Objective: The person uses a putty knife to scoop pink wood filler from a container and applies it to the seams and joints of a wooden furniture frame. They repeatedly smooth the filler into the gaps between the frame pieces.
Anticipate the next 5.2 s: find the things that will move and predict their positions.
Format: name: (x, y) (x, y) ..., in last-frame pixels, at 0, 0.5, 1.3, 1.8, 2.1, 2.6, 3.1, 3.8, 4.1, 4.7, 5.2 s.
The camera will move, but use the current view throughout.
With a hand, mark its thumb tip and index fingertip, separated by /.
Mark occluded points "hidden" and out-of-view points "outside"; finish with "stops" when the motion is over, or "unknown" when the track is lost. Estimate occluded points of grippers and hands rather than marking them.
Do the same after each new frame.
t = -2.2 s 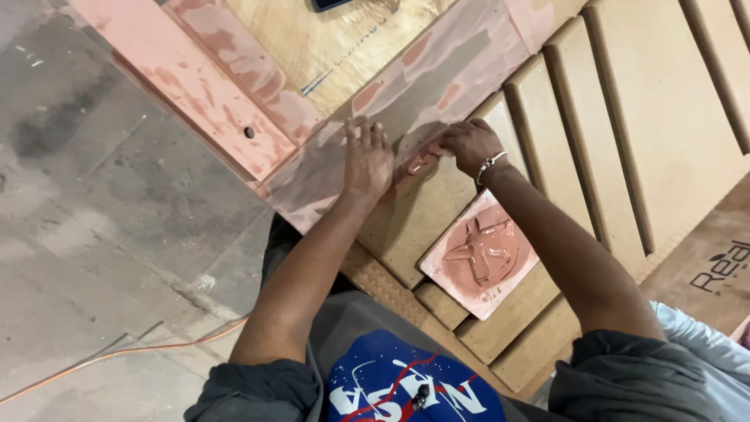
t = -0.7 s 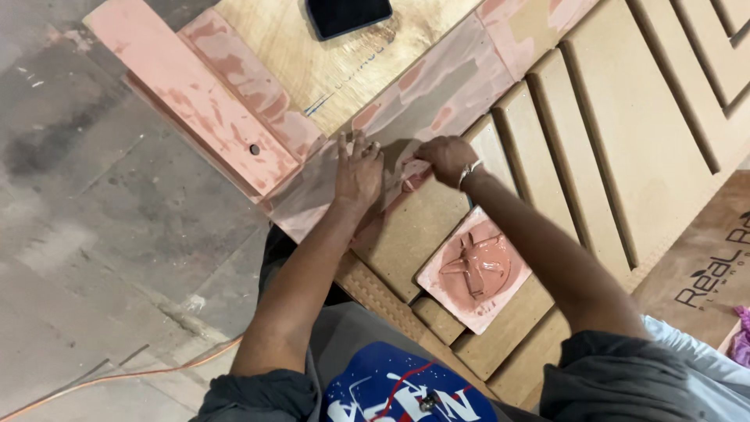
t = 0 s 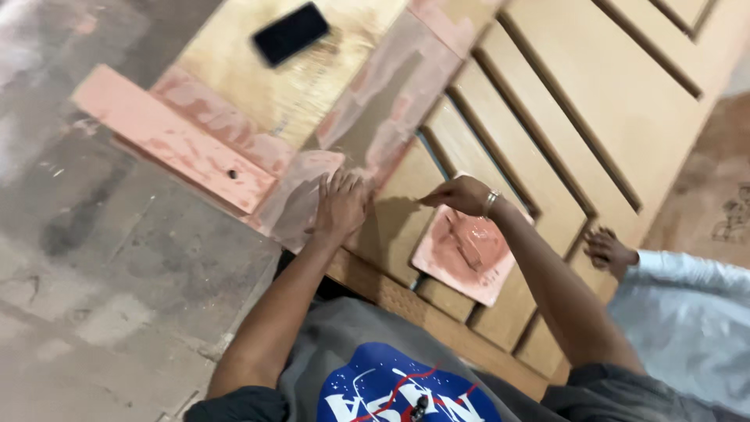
flat square metal putty scraper: (429, 202) (464, 263) (346, 156) (319, 176) (305, 186) (284, 215) (254, 301) (293, 195) (284, 190) (286, 230) (289, 181)
left hand: (364, 196)/(362, 178) (398, 257)/(407, 236) (332, 160)/(337, 155) (306, 162)/(322, 155) (291, 174)/(308, 169) (269, 202)/(277, 203) (261, 279)/(288, 291) (296, 172)/(317, 181) (288, 169)/(305, 178) (285, 206)/(303, 210) (290, 157)/(307, 162)
right hand: (433, 201)/(428, 201) (458, 278)/(460, 258) (401, 174)/(415, 153) (381, 183)/(395, 165) (344, 238)/(358, 217) (314, 279)/(329, 259) (272, 341)/(275, 295) (397, 201)/(402, 176) (409, 172)/(406, 140) (333, 272)/(336, 236) (372, 185)/(399, 159)

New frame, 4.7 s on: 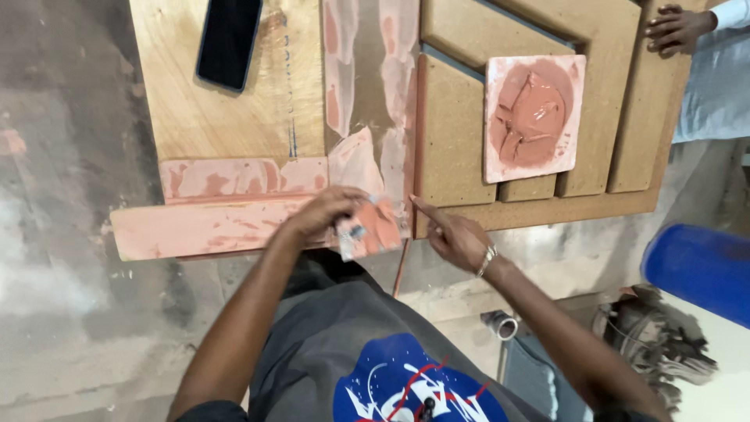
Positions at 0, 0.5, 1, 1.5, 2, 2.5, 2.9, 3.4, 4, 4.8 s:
flat square metal putty scraper: (368, 227) (344, 187) (336, 195) (358, 251) (341, 215) (333, 189) (432, 176) (568, 140) (551, 121) (517, 127)
left hand: (354, 208)/(367, 198) (329, 165)/(344, 156) (321, 175)/(337, 168) (348, 232)/(363, 224) (333, 192)/(349, 186) (322, 167)/(336, 163) (412, 164)/(417, 154) (493, 178)/(490, 157) (485, 184)/(488, 156) (468, 151)/(464, 150)
right hand: (431, 235)/(415, 205) (412, 131)/(422, 86) (410, 147)/(416, 115) (409, 276)/(417, 243) (414, 194)/(417, 162) (403, 165)/(413, 132) (442, 214)/(446, 193) (569, 144)/(566, 140) (558, 127)/(565, 111) (509, 137)/(512, 131)

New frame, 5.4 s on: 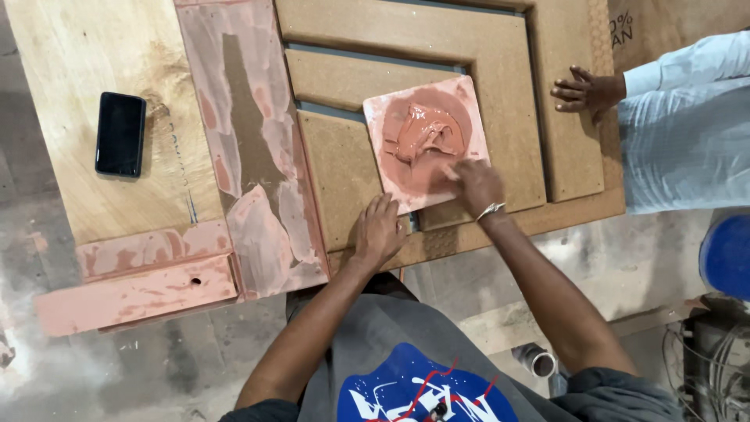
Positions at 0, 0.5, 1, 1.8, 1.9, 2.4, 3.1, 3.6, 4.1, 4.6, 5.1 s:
flat square metal putty scraper: (448, 172) (414, 183) (452, 168) (429, 182) (442, 173) (411, 194) (423, 173) (283, 70) (285, 72) (296, 66) (430, 147)
left hand: (399, 223)/(394, 202) (394, 214)/(387, 197) (397, 212)/(390, 193) (389, 206)/(387, 193) (388, 208)/(386, 196) (382, 203)/(377, 189) (331, 175)/(329, 162) (257, 119)/(246, 101) (255, 121)/(240, 102) (259, 134)/(247, 119) (313, 141)/(310, 130)
right hand: (453, 185)/(450, 176) (414, 186)/(417, 176) (446, 181)/(448, 170) (430, 201)/(427, 190) (441, 183)/(442, 175) (411, 184)/(419, 178) (432, 178)/(427, 169) (304, 66)/(280, 69) (302, 73)/(297, 79) (304, 43)/(298, 59) (450, 151)/(440, 135)

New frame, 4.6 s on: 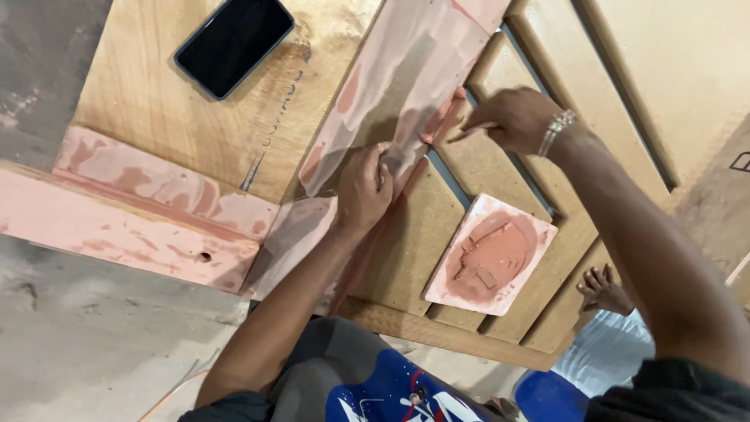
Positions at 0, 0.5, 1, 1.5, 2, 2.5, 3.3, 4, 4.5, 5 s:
flat square metal putty scraper: (462, 134) (496, 273) (474, 287) (370, 137) (369, 139) (378, 136) (352, 157) (364, 189) (366, 161) (356, 153)
left hand: (382, 169)/(383, 147) (424, 212)/(427, 199) (434, 278)/(428, 284) (353, 145)/(362, 132) (358, 115)/(366, 122) (375, 110)/(390, 111) (343, 129)/(358, 130) (366, 159)/(379, 158) (367, 135)/(388, 135) (354, 123)/(369, 122)
right hand: (489, 128)/(468, 129) (508, 289)/(511, 272) (472, 301)/(474, 286) (456, 124)/(473, 110) (456, 116)/(452, 96) (445, 180)/(427, 148) (433, 140)/(442, 117) (406, 217)/(415, 160) (416, 216)/(416, 175) (455, 106)/(455, 99)

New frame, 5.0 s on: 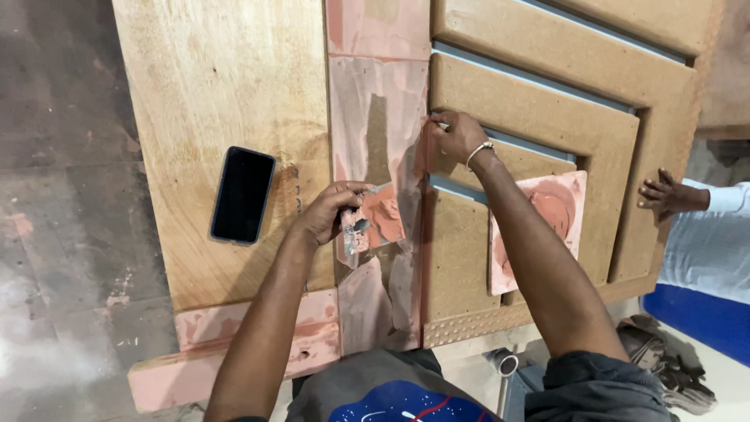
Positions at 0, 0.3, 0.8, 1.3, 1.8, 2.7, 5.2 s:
flat square metal putty scraper: (373, 219) (387, 215) (354, 221) (346, 243) (369, 247) (334, 245) (469, 411)
left hand: (358, 198)/(370, 188) (373, 196)/(386, 188) (337, 200)/(349, 189) (332, 225)/(344, 216) (361, 229)/(383, 219) (317, 230)/(330, 216) (474, 397)/(484, 383)
right hand: (434, 127)/(431, 119) (426, 199)/(416, 183) (401, 143)/(428, 113) (393, 209)/(413, 179) (438, 293)/(420, 259) (417, 202)/(429, 162) unknown

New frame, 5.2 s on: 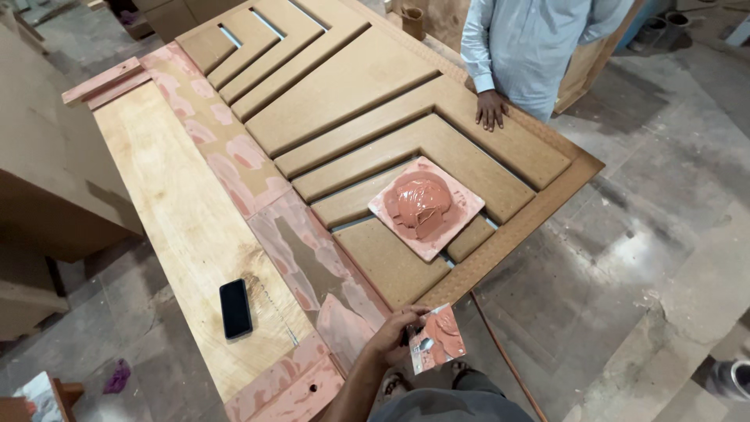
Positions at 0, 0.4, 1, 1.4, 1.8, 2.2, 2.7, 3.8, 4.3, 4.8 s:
flat square metal putty scraper: (435, 339) (469, 294) (180, 195) (217, 190) (470, 273) (485, 264) (478, 262) (497, 252) (468, 231) (438, 214)
left hand: (418, 320)/(431, 310) (447, 281)/(459, 270) (140, 215)/(162, 218) (188, 212)/(205, 211) (441, 257)/(449, 245) (459, 252)/(469, 244) (453, 257)/(460, 250) (482, 237)/(488, 225) (449, 234)/(451, 228) (429, 259)/(427, 256)

